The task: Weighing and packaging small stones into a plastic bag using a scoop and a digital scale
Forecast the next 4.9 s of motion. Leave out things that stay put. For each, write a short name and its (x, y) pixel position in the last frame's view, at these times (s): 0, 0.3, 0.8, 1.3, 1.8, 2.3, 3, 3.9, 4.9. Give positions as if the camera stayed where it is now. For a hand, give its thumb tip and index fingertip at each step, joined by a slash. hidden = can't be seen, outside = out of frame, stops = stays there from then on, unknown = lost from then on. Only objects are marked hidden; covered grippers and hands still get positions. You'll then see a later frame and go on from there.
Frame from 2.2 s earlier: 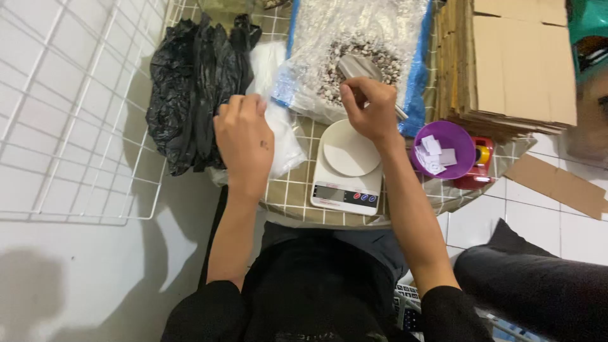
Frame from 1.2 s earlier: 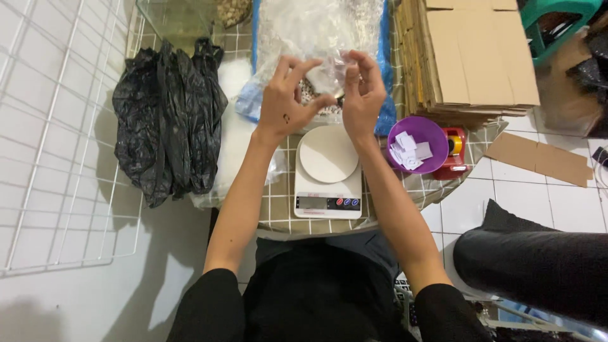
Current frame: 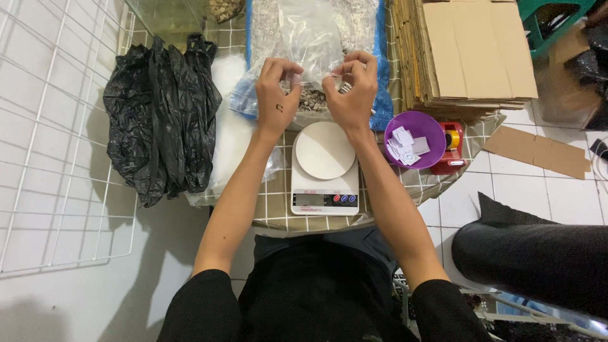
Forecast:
small clear plastic bag: (311, 43) (309, 45) (308, 58) (311, 56) (316, 59) (312, 55) (299, 53) (307, 43) (305, 60)
left hand: (292, 78)/(300, 71) (293, 70)/(296, 61) (297, 78)/(289, 47) (282, 74)/(284, 54) (305, 85)/(295, 75) (297, 78)/(287, 73) (298, 73)/(292, 47) (292, 77)/(291, 71) (298, 79)/(282, 53)
right hand: (331, 76)/(335, 74) (335, 73)/(340, 71) (334, 77)/(353, 72) (346, 70)/(344, 66) (321, 85)/(333, 75) (319, 75)/(328, 70) (323, 73)/(328, 71) (327, 69)/(335, 56) (327, 68)/(341, 60)

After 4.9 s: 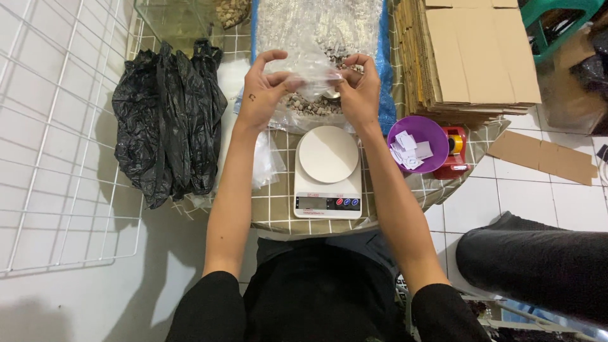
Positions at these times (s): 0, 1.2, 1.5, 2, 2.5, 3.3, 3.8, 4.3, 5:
small clear plastic bag: (309, 65) (297, 88) (309, 78) (312, 65) (314, 59) (316, 57) (323, 65) (314, 65) (312, 66)
left hand: (303, 83)/(287, 58) (271, 76)/(258, 62) (302, 84)/(292, 61) (296, 82)/(292, 73) (294, 83)/(291, 77) (294, 96)/(294, 86) (300, 92)/(307, 83) (289, 80)/(292, 80) (317, 83)/(298, 70)
right hand: (331, 73)/(345, 65) (322, 91)/(327, 75) (315, 93)/(332, 68) (320, 86)/(329, 72) (339, 79)/(337, 73) (347, 86)/(343, 83) (347, 65)/(356, 83) (347, 85)/(342, 81) (332, 78)/(338, 74)

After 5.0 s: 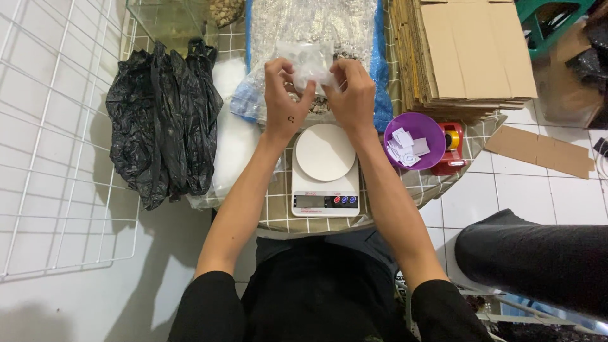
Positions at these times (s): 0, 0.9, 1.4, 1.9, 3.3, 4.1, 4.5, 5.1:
small clear plastic bag: (307, 65) (309, 54) (308, 54) (287, 63) (292, 71) (251, 65) (252, 62) (249, 60)
metal scoop: hidden hidden hidden hidden hidden (326, 80) (339, 72) (337, 75)
left hand: (312, 82)/(293, 69) (289, 61)/(284, 70) (294, 71)/(274, 43) (293, 67)/(295, 46) (325, 86)/(323, 61) (271, 60)/(272, 52) (279, 61)/(261, 38) (276, 61)/(258, 35)
right hand: (328, 76)/(333, 72) (327, 72)/(334, 71) (325, 71)/(324, 60) (310, 90)/(307, 84) (305, 92)/(313, 95) (345, 101)/(350, 80) (351, 88)/(356, 81) (346, 91)/(353, 89)

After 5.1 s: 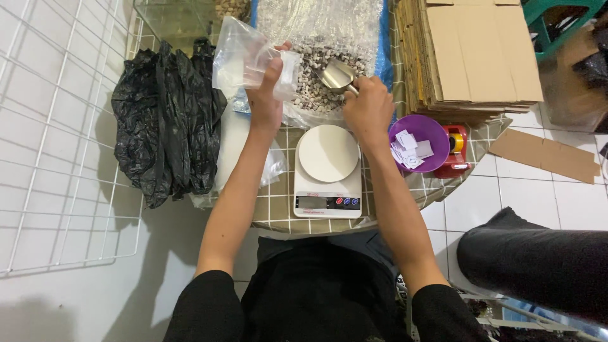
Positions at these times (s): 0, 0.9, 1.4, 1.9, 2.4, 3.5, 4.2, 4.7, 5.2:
small clear plastic bag: (253, 61) (250, 63) (245, 65) (279, 66) (289, 73) (253, 70) (265, 72) (269, 62) (267, 59)
metal scoop: (340, 77) (328, 76) (331, 71) (310, 80) (304, 77) (331, 84) (319, 84) (324, 76) (339, 69)
left hand: (280, 62)/(263, 36) (241, 58)/(242, 51) (247, 56)/(251, 50) (271, 62)/(278, 53) (261, 57)/(287, 52) (228, 59)/(246, 48) (235, 60)/(257, 48) (238, 57)/(258, 43) (244, 60)/(253, 50)
right hand: (349, 93)/(356, 91) (338, 92)/(344, 85) (341, 88)/(346, 77) (316, 91)/(323, 78) (318, 87)/(325, 90) (350, 85)/(350, 89) (337, 99)/(337, 85) (343, 92)/(341, 79) (359, 84)/(357, 72)

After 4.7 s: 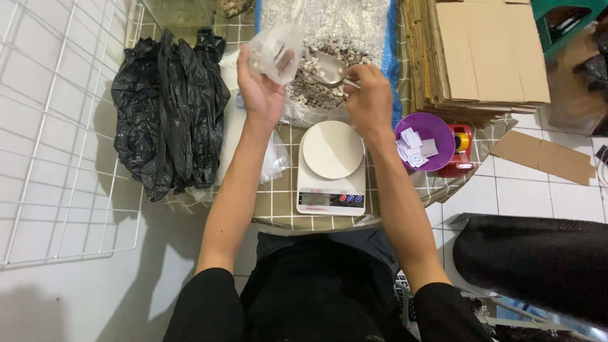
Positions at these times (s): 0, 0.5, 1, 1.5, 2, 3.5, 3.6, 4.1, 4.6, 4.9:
small clear plastic bag: (275, 54) (273, 52) (296, 63) (299, 59) (287, 49) (298, 60) (300, 60) (313, 71) (307, 63) (289, 52)
metal scoop: (331, 70) (347, 64) (334, 67) (355, 63) (356, 92) (371, 91) (375, 89) (343, 79) (362, 63) (350, 81)
left hand: (244, 48)/(264, 34) (249, 51)/(258, 42) (283, 55)/(299, 60) (279, 57)/(300, 51) (257, 53)/(279, 40) (269, 56)/(292, 45) (271, 56)/(293, 47) (287, 60)/(309, 58) (282, 61)/(302, 55) (264, 56)/(285, 43)
right hand: (349, 87)/(347, 74) (367, 80)/(365, 67) (351, 76)/(354, 71) (369, 76)/(379, 65) (371, 102)/(383, 87) (378, 115)/(387, 97) (381, 115)/(391, 93) (354, 99)/(356, 81) (369, 95)/(378, 73) (363, 105)/(364, 87)

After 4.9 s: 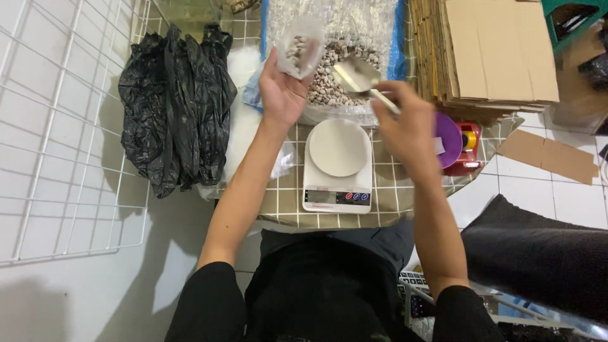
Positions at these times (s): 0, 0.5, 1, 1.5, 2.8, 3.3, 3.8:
small clear plastic bag: (299, 49) (300, 48) (299, 47) (316, 49) (348, 130) (337, 131) (346, 132)
metal scoop: (360, 79) (344, 80) stops
left hand: (274, 53)/(295, 39) (277, 51)/(292, 41) (277, 51)/(290, 37) (293, 51)/(309, 40) (334, 153)/(314, 120) (325, 147)/(316, 123) (330, 148)/(324, 134)
right hand: (374, 104)/(375, 86) (361, 134)/(362, 105) (354, 190)/(377, 155) (349, 186)/(373, 150) (347, 128)/(356, 127) (347, 152)/(360, 122) (364, 147)/(368, 143)

